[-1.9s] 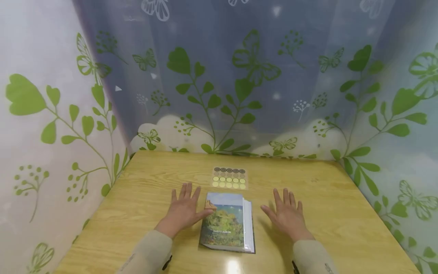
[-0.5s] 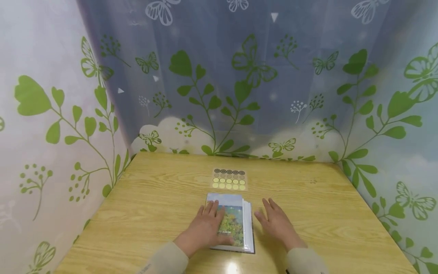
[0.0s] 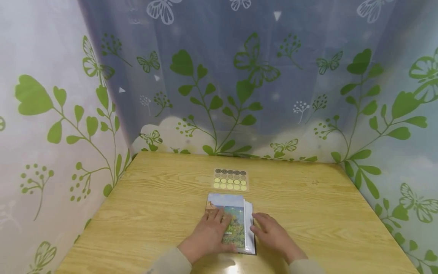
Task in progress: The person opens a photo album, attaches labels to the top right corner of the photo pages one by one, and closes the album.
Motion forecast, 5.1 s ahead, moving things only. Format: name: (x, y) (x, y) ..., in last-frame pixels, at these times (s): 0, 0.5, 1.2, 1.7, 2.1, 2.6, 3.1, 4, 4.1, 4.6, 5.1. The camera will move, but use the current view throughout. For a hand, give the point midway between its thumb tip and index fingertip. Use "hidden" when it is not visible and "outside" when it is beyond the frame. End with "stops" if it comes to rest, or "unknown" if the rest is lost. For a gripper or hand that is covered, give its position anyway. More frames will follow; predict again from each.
photo album with illustrated cover: (231, 224) (230, 224) (229, 220) (227, 217) (227, 218) (223, 218) (213, 214) (207, 217) stops
left hand: (234, 227) (233, 227) (230, 222) (227, 217) (220, 211) (206, 205) (181, 204) (169, 228) (173, 223) (207, 217) (227, 224)
right hand: (250, 215) (245, 223) (241, 222) (238, 220) (238, 220) (237, 219) (236, 221) (236, 220) (236, 220) (237, 219) (241, 218)

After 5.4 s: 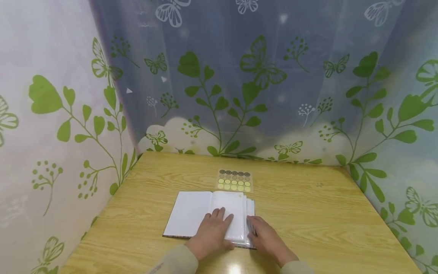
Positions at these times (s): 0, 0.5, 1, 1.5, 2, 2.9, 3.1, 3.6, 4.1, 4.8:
photo album with illustrated cover: (211, 216) (210, 216) (210, 216) (211, 216) (212, 217) (212, 216) (212, 216) (216, 219) (216, 219) (221, 222)
left hand: (233, 225) (232, 224) (228, 219) (224, 212) (211, 200) (179, 208) (177, 212) (178, 221) (206, 215) (210, 222)

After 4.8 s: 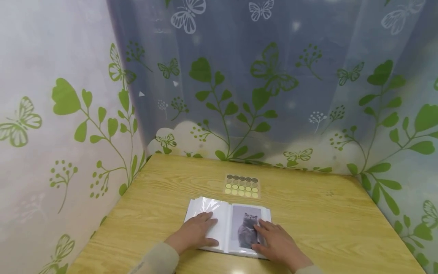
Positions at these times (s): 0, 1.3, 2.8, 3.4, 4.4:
left hand: (217, 226) (225, 176) (229, 187) (233, 181) (227, 174)
right hand: (251, 231) (261, 188) (250, 192) (258, 181) (251, 186)

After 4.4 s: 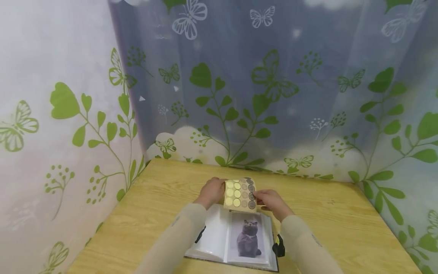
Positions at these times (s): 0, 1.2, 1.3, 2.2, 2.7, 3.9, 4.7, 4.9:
sheet of round stickers: (240, 195) (251, 177) (250, 177) (235, 184) (236, 183) (235, 191) (233, 197) (234, 197)
left hand: (226, 180) (235, 181) (235, 181) (230, 184) (231, 188) (233, 194) stops
right hand: (251, 192) (252, 184) (251, 185) (245, 185) (234, 189) (233, 195) (235, 196) (237, 195)

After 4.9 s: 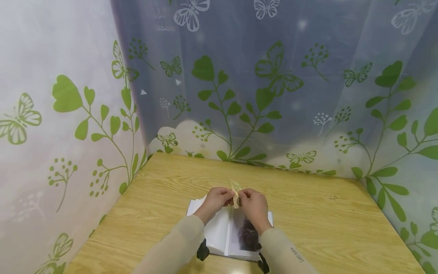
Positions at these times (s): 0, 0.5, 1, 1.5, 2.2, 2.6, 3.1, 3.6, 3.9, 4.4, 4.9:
sheet of round stickers: (235, 192) (238, 193) (221, 186) (195, 185) (189, 189) stops
small round sticker label: (239, 195) (250, 193) (255, 194) (259, 197) (262, 199) (262, 200) (262, 200) (263, 201) (263, 201) (263, 203) (261, 206)
left hand: (234, 192) (230, 190) (211, 184) (185, 185) (175, 192) (179, 189) (206, 189) (233, 208) (237, 220) (239, 230) (239, 231)
right hand: (239, 190) (250, 186) (257, 190) (259, 193) (263, 195) (263, 196) (263, 196) (264, 197) (264, 198) (264, 200) (260, 202)

